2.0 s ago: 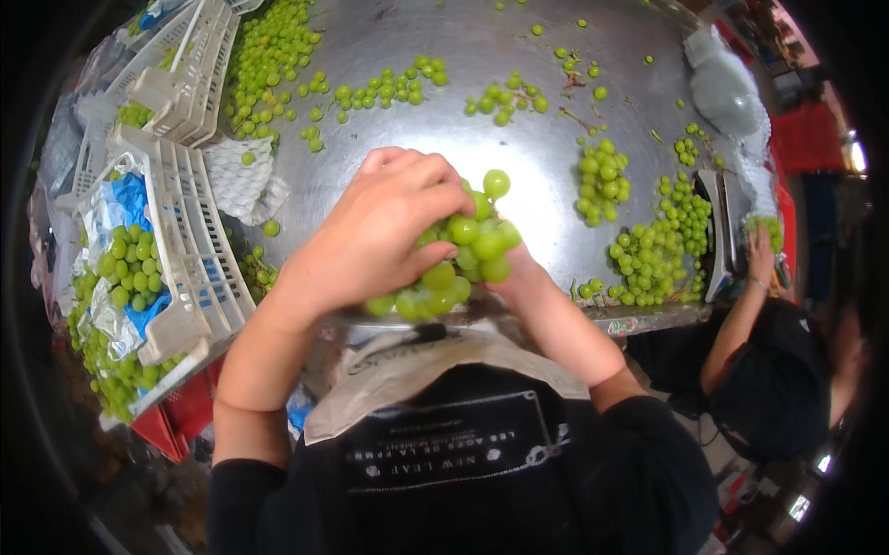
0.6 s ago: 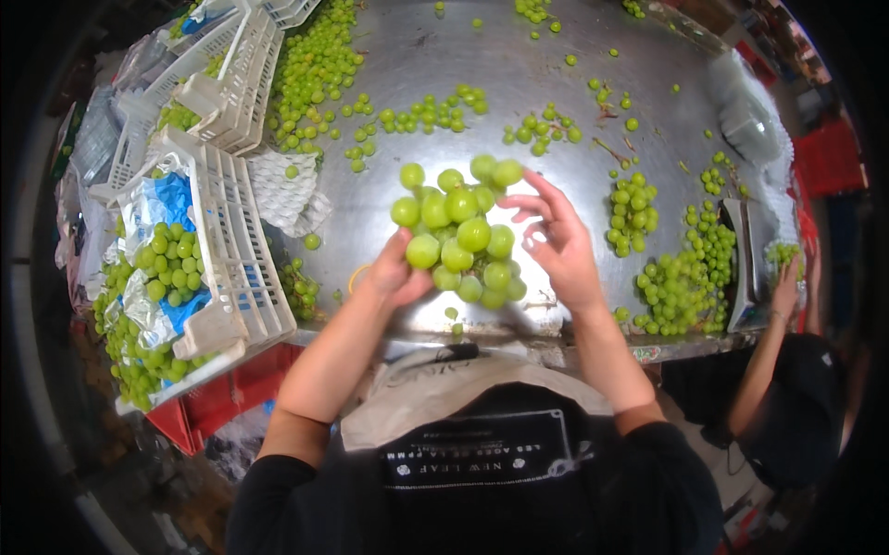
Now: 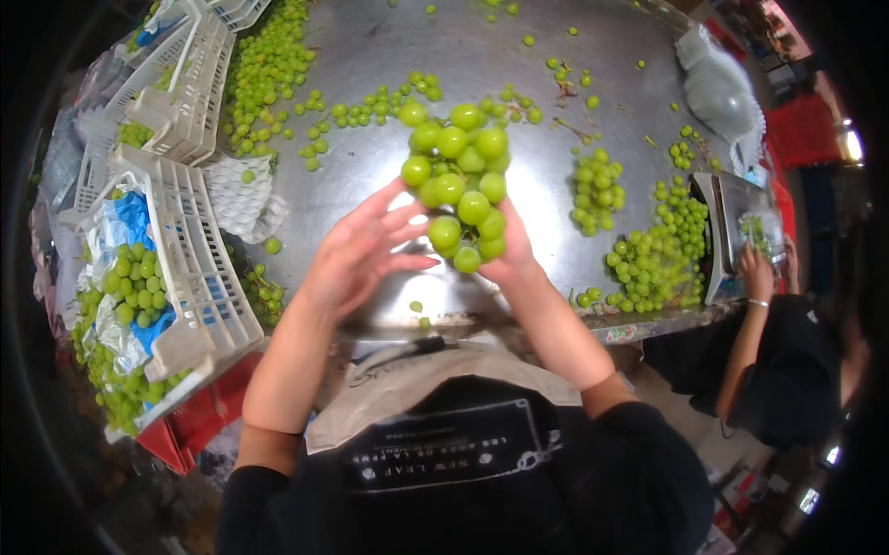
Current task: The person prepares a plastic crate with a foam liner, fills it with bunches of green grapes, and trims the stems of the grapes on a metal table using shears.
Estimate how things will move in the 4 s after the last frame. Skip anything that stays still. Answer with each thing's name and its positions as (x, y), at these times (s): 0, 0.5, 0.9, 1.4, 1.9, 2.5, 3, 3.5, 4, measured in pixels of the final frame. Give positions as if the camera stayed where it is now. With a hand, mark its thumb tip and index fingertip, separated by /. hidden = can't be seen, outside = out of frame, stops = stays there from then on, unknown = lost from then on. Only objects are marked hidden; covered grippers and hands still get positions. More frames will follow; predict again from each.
bunch of green grapes: (458, 180) (474, 180) (465, 194) (446, 220) (442, 222) (441, 228) (453, 218) (421, 209) (384, 202)
left hand: (375, 213)/(412, 179) (393, 228)/(389, 187) (393, 217)/(387, 185) (410, 226)/(407, 211) (404, 228)/(395, 214) (396, 234)/(388, 223) (382, 261)/(378, 246) (374, 193)/(385, 157) (309, 182)/(373, 157)
right hand: (493, 179)/(449, 169) (510, 180)/(458, 173) (498, 200)/(451, 194) (474, 209)/(430, 198) (465, 215)/(425, 205) (461, 219)/(420, 214) (482, 212)/(437, 208) (460, 206)/(450, 162) (498, 207)/(478, 177)

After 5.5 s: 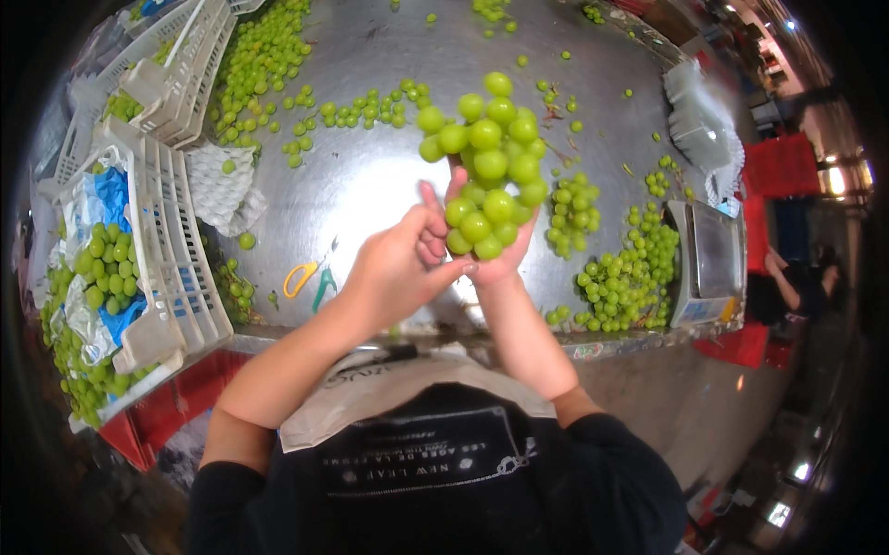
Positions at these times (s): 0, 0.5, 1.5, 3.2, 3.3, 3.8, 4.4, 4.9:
bunch of green grapes: (489, 164) (555, 167) (586, 209) stops
bunch of green grapes: (108, 266) (108, 266) (125, 262) (254, 120) (311, 102) (386, 178) (440, 163) (415, 173)
green and yellow shears: (313, 277) (313, 277) (313, 277) (313, 277) (313, 277) (318, 279) (325, 282) (332, 276)
left hand: (457, 262)/(450, 230) (444, 256)/(434, 215) (84, 282)/(83, 255) (191, 53)/(194, 48) (265, 62)/(274, 53) (412, 244)/(412, 234) (317, 296)/(308, 271) (335, 290)/(334, 266)
right hand: (532, 186)/(471, 155) (599, 198)/(559, 164) (616, 182)/(633, 167) (428, 231)/(442, 191) (433, 224)/(450, 187) (459, 223)/(461, 207) (479, 195)/(501, 168) (436, 194)/(448, 153)

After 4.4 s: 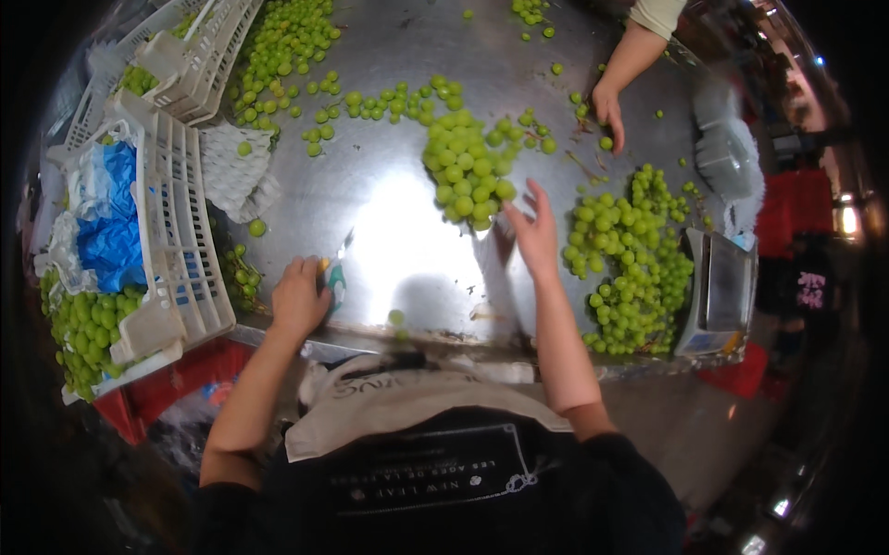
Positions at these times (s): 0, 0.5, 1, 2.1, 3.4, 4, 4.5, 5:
bunch of green grapes: (465, 166) (438, 174) (440, 169) (436, 168) (435, 171) (437, 171) (445, 171) (445, 171)
green and yellow shears: (333, 276) (342, 273) (413, 238) (422, 233) (428, 213) (423, 208) (415, 227) (412, 242)
left hand: (323, 290)/(317, 264) (343, 288)/(345, 262) (429, 235)/(424, 227) (436, 218)/(435, 236) (441, 200)/(438, 217) (439, 196)/(434, 214) (424, 189)/(443, 205) (424, 203)/(434, 206)
right hand: (502, 205)/(527, 179) (458, 199)/(475, 157) (458, 186)/(484, 150) (473, 190)/(461, 178) (466, 197)/(461, 187) (466, 199)/(461, 187) (404, 251)/(416, 184) (406, 250)/(406, 205)

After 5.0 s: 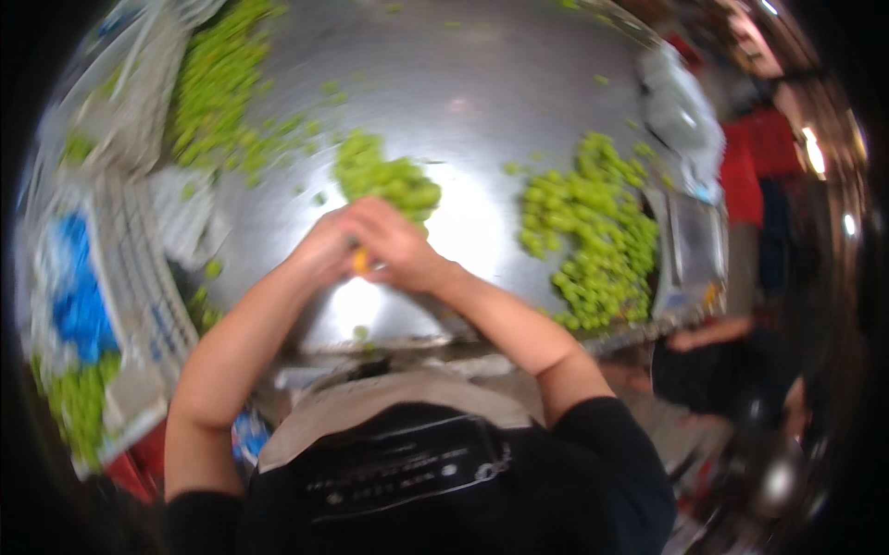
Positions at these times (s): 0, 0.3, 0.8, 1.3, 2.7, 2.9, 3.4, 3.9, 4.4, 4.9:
bunch of green grapes: (385, 178) (385, 178) (385, 178) (385, 178) (385, 186) (387, 180) (369, 196) stops
small cluster of green grapes: hidden hidden hidden hidden hidden hidden (436, 192) (373, 227) (392, 249) (447, 322)
green and yellow shears: (361, 258) (354, 258) (346, 242) (343, 246) (330, 287) (333, 287) (333, 287) (326, 315) stops
left hand: (368, 216)/(379, 218) (344, 207)/(355, 212) (343, 203)/(348, 220) (337, 208)/(332, 231) (319, 270)/(305, 260) (326, 269)/(313, 258) (326, 255)/(321, 241) (333, 198)/(372, 205) (383, 238)/(406, 238) (438, 306)/(457, 301)
right hand: (357, 267)/(347, 225) (350, 264)/(339, 224) (342, 240)/(340, 218) (338, 254)/(342, 231) (417, 200)/(428, 178) (422, 198)/(428, 194) (449, 195)/(454, 199) (407, 245)/(412, 240) (427, 294)/(431, 286) (467, 379)/(471, 370)

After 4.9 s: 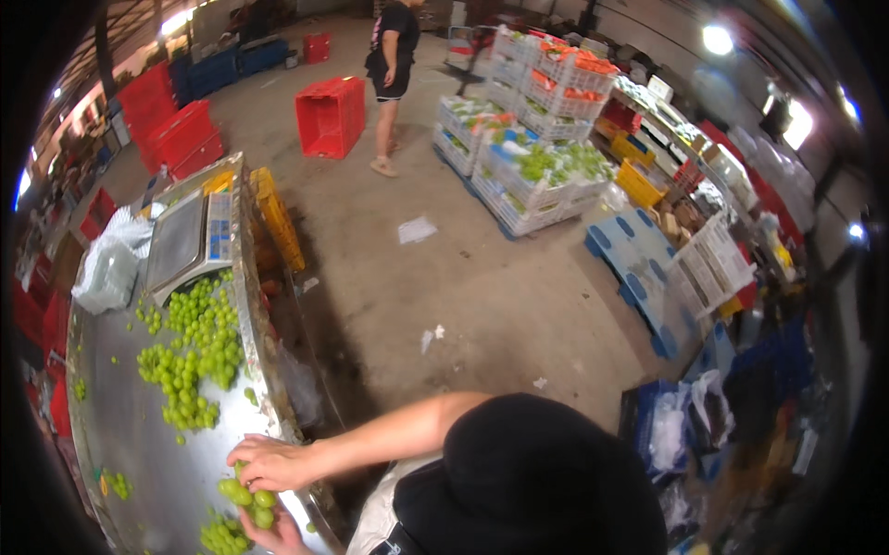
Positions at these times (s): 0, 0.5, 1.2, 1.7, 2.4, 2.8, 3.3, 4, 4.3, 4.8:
small cluster of green grapes: (250, 495) (256, 468) (250, 475) (249, 494) (243, 498) (239, 500) (238, 495) (238, 495) (243, 502) (247, 510)
green and yellow shears: outside outside outside outside (273, 527) (268, 515) (282, 521) (293, 521) (313, 551) hidden
left hand: (238, 507)/(240, 488) (243, 483)/(244, 461) outside outside (267, 517)/(275, 509) (265, 511)/(274, 502) (263, 512)/(274, 503) (277, 510)/(286, 510) (321, 554)/outside (266, 527)/(252, 530)
right hand: (258, 489)/(253, 487) (261, 452)/(254, 446) (236, 456)/(241, 462) (247, 484)/(242, 480) (242, 492)/(236, 482) (248, 497)/(240, 489) (292, 514)/(258, 530) (294, 523)/(271, 526) (262, 510)/(212, 480) (246, 508)/(227, 494)

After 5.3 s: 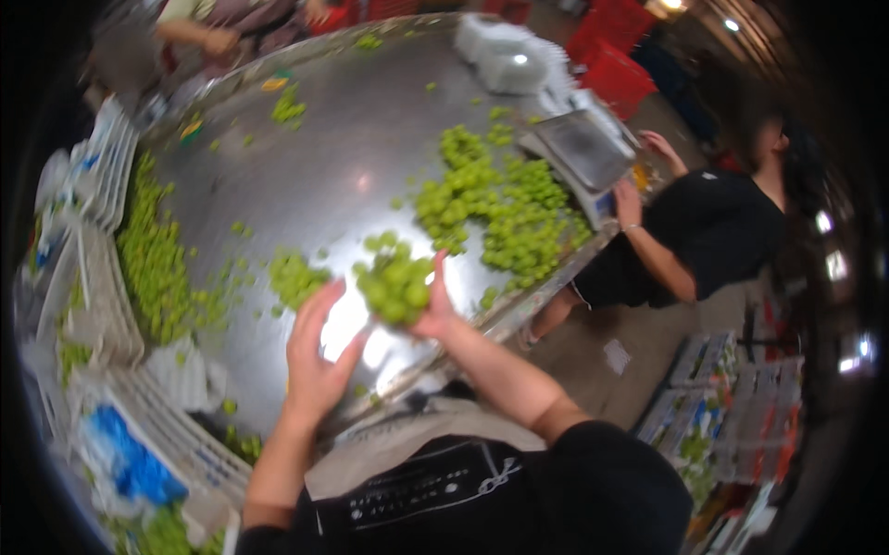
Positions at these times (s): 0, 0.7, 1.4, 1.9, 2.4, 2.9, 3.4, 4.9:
small cluster of green grapes: (393, 280) (405, 289) (401, 298) (418, 313) (410, 333) (410, 330) (420, 322) (389, 291)
left hand: (361, 334)/(342, 290) (414, 382)/(351, 286) (315, 332)/(328, 316) (362, 338)/(355, 312) (337, 322)/(321, 311) (365, 332)/(367, 311) (358, 332)/(356, 311) (326, 297)/(357, 292)
right hand: (444, 251)/(375, 261) (460, 243)/(369, 262) (467, 268)/(382, 269) (491, 264)/(376, 273) (475, 304)/(369, 289) (457, 271)/(367, 285) (440, 275)/(370, 306) (425, 256)/(364, 272)

